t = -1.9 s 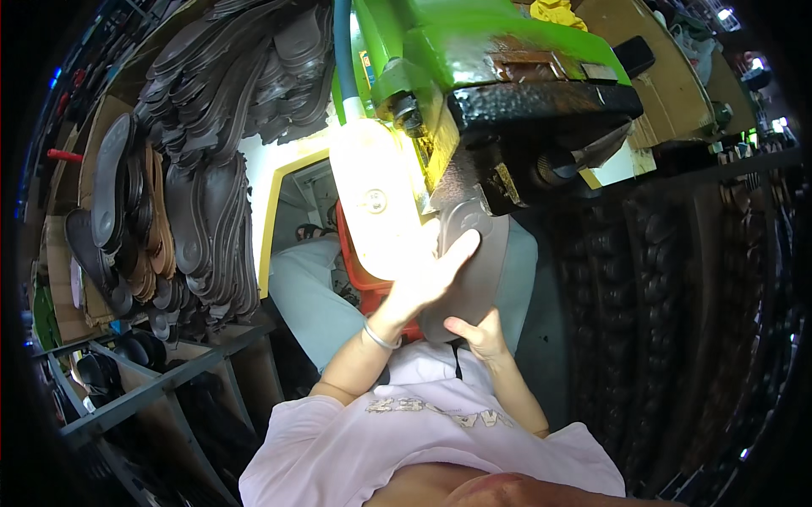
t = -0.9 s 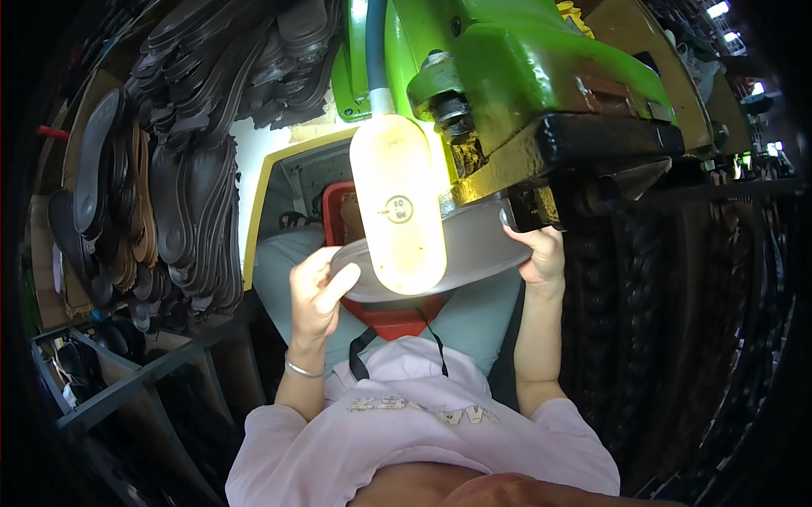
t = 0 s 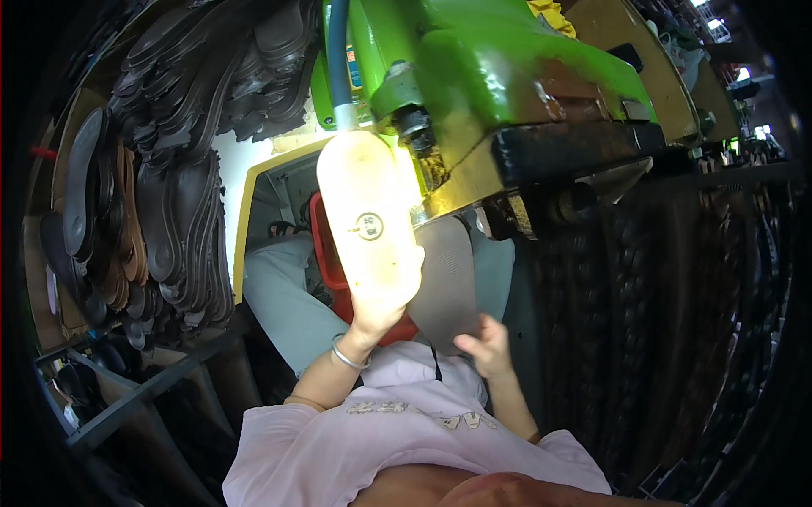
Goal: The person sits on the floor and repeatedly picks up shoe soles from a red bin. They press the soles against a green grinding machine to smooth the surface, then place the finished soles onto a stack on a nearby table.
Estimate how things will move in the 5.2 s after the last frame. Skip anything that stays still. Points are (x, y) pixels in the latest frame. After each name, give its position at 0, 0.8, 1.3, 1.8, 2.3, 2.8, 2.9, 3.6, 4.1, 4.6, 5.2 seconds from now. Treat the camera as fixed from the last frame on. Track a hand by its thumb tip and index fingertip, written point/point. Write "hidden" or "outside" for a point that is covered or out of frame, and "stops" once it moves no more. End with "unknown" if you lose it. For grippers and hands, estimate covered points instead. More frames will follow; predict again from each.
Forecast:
dark brown shoe sole: (445, 285) (396, 254) (420, 279) (567, 171) hidden hidden hidden hidden hidden hidden hidden
dark brown shoe sole: (80, 179) (80, 179) (80, 179) (80, 179) (80, 179) (97, 204) (220, 255) (435, 280) (463, 242) (402, 282) (442, 287)
left hand: (412, 257)/(409, 239) (325, 260)/(320, 233) (384, 319)/(373, 314) (209, 233)/(183, 222) (151, 242)/(126, 235) (109, 281)/(84, 273) (205, 335)/(175, 311) (423, 253)/(421, 238) (400, 257)/(394, 227) (350, 326)/(349, 307) (414, 259)/(408, 239)
right hand: (458, 338)/(462, 317) (485, 207)/(481, 188) (418, 233)/(432, 199) (591, 162)/(598, 146) (495, 114)/(499, 106) (444, 201)/(439, 201) (445, 230)/(412, 225) (427, 337)/(429, 306) (538, 215)/(540, 196) (448, 230)/(452, 199) (452, 342)/(453, 317)

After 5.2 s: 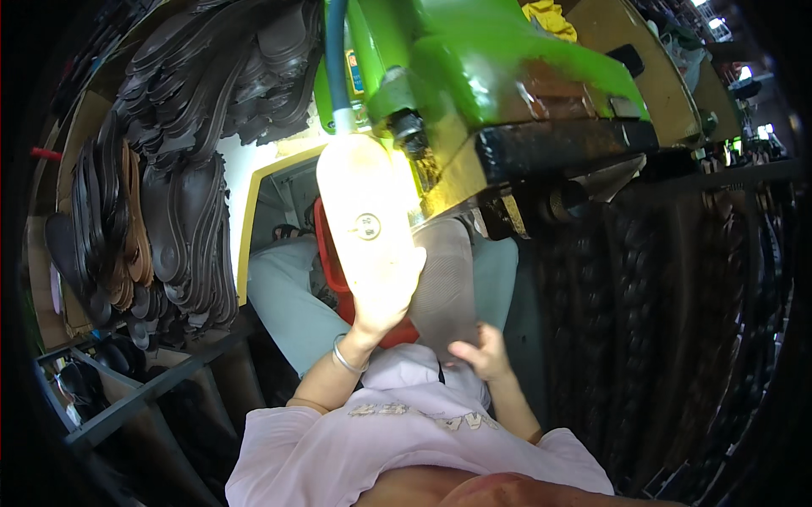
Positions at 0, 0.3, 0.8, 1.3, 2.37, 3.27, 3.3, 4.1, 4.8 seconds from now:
dark brown shoe sole: (444, 289) (489, 259) (408, 256) (420, 281) hidden hidden hidden hidden hidden
dark brown shoe sole: hidden hidden hidden hidden (78, 204) (81, 245) (78, 250) (451, 286) (470, 249)
left hand: (416, 261)/(411, 242) (411, 254)/(403, 228) (330, 265)/(322, 238) (400, 326)/(390, 319) (95, 248)/(65, 265) (84, 288)/(77, 295) (80, 292)/(73, 299) (459, 258)/(454, 238) (399, 251)/(393, 231)
right hand: (455, 344)/(456, 320) (557, 255)/(558, 236) (492, 207)/(489, 179) (421, 238)/(434, 212) (488, 121)/(501, 113) (414, 232)/(415, 221) (413, 234)/(413, 224) (432, 338)/(431, 303) (541, 233)/(550, 204)

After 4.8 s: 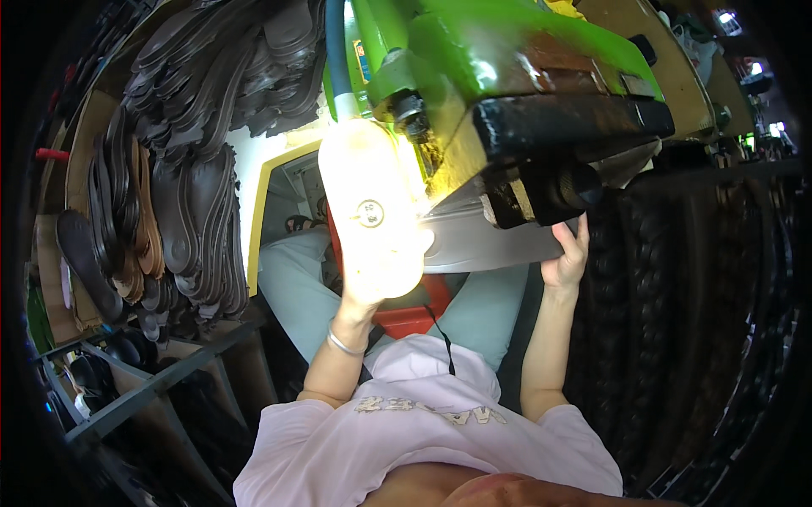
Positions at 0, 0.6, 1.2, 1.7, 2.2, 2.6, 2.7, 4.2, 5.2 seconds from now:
dark brown shoe sole: (485, 241) (427, 272) (478, 271) (461, 237) (412, 264) (459, 266) (485, 271) hidden hidden
dark brown shoe sole: hidden hidden hidden hidden hidden hidden hidden (96, 219) (455, 267)
dark brown shoe sole: (85, 264) (85, 264) (85, 264) (85, 264) (85, 264) (85, 264) (85, 264) (84, 231) (92, 257)
left hand: (412, 242)/(406, 222) (387, 303)/(387, 281) (434, 250)/(426, 225) (392, 246)/(388, 217) (345, 288)/(333, 281) (455, 306)/(451, 292) (424, 294)/(419, 270) (96, 256)/(84, 260) (456, 241)/(453, 221)
right hand: (556, 226)/(566, 197) (447, 227)/(458, 189) (531, 311)/(535, 296) (544, 178)/(537, 161) (447, 229)/(460, 192) (437, 236)/(456, 191) (508, 216)/(523, 188) (408, 238)/(412, 221) (435, 330)/(432, 295)

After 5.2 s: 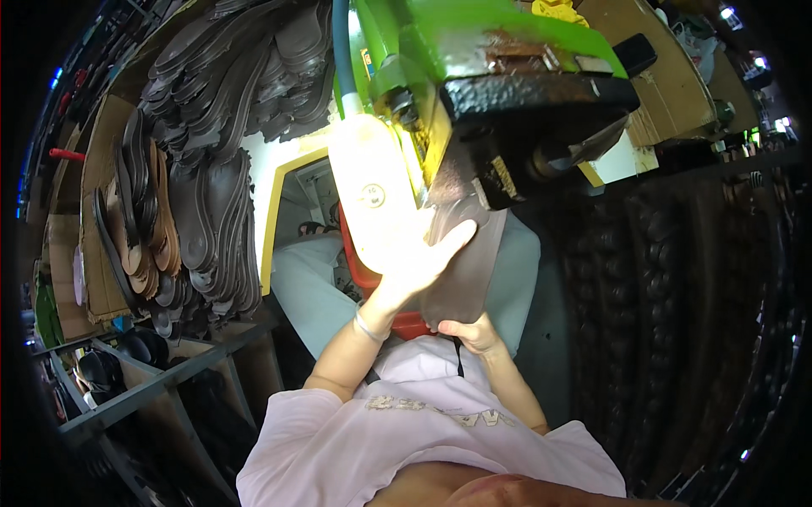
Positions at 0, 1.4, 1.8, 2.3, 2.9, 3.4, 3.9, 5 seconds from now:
dark brown shoe sole: (462, 266) (439, 270) (474, 272) (484, 238) (418, 267) (547, 199) (540, 55) hidden
left hand: (461, 240)/(458, 220) (420, 302)/(425, 269) (452, 231)/(449, 222) (425, 263)/(414, 226) (373, 302)/(361, 292) (363, 260)/(348, 238) (136, 258)/(115, 263) (472, 260)/(469, 240)
right hand: (444, 330)/(441, 296) (445, 228)/(458, 194) (472, 326)/(475, 304) (561, 210)/(558, 192) (444, 232)/(457, 179) (614, 168)/(622, 150) (546, 89)/(554, 94) (458, 328)/(456, 309)

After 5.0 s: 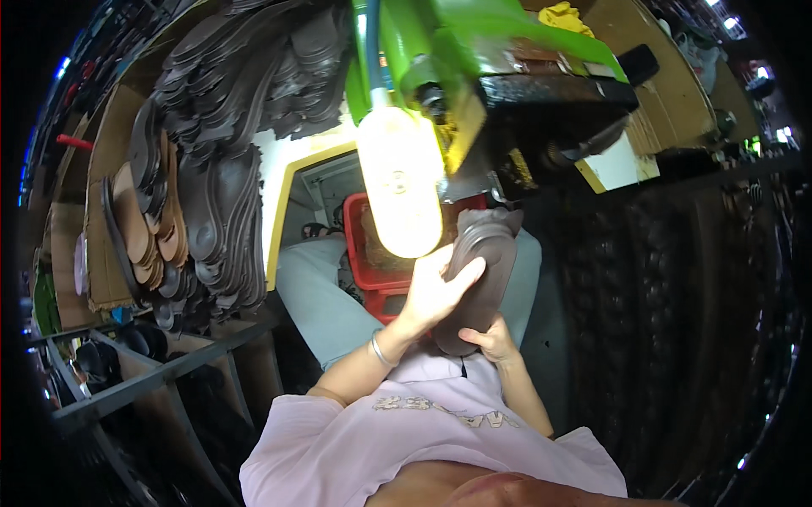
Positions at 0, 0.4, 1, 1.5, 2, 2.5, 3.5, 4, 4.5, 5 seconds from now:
dark brown shoe sole: (477, 281) (473, 271) (468, 236) (399, 266) (466, 232) (419, 274) (482, 245) (455, 242) (478, 246) (403, 273)
left hand: (479, 260)/(477, 241) (446, 247)/(441, 237) (387, 243)/(382, 218) (337, 283)/(334, 266) (377, 235)/(375, 214) (360, 312)/(363, 288) (413, 253)/(400, 219) (411, 253)/(402, 237) (413, 242)/(410, 227) (344, 284)/(335, 284)
right hand: (461, 329)/(459, 311) (493, 319)/(496, 293) (541, 194)/(545, 168) (472, 227)/(485, 194) (535, 192)/(544, 178) (452, 228)/(464, 192) (548, 223)/(550, 206) (544, 209)/(547, 189) (557, 195)/(551, 185) (467, 228)/(467, 196)

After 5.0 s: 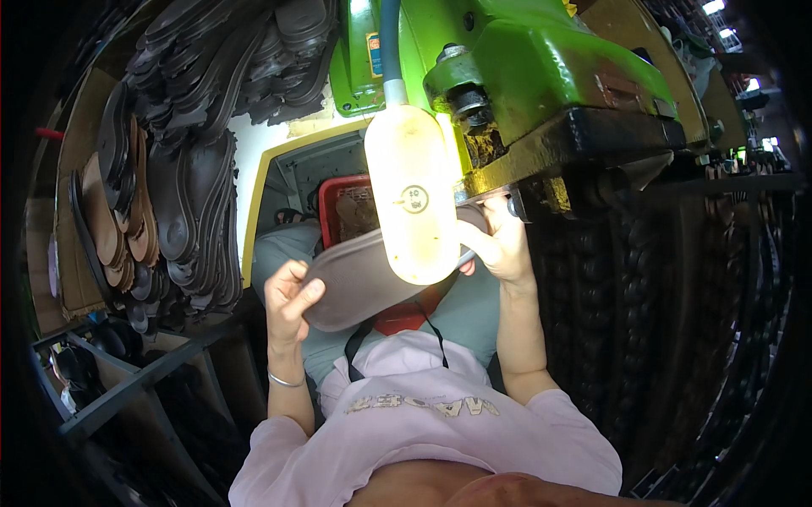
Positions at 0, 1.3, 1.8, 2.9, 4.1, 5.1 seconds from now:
dark brown shoe sole: (387, 273) (490, 244) (482, 239) (603, 126) hidden hidden
dark brown shoe sole: (85, 241) (85, 241) (85, 241) (87, 238) (298, 315) (470, 268)
left hand: (324, 283)/(314, 283) (432, 259)/(420, 244) (412, 231)/(393, 221) (139, 253)/(123, 257) (243, 356)/(229, 332) (436, 242)/(433, 230)
right hand: (455, 226)/(455, 191) (563, 231)/(565, 216) (561, 210)/(557, 201) (596, 152)/(606, 162) (472, 285)/(486, 207) (499, 315)/(503, 300)

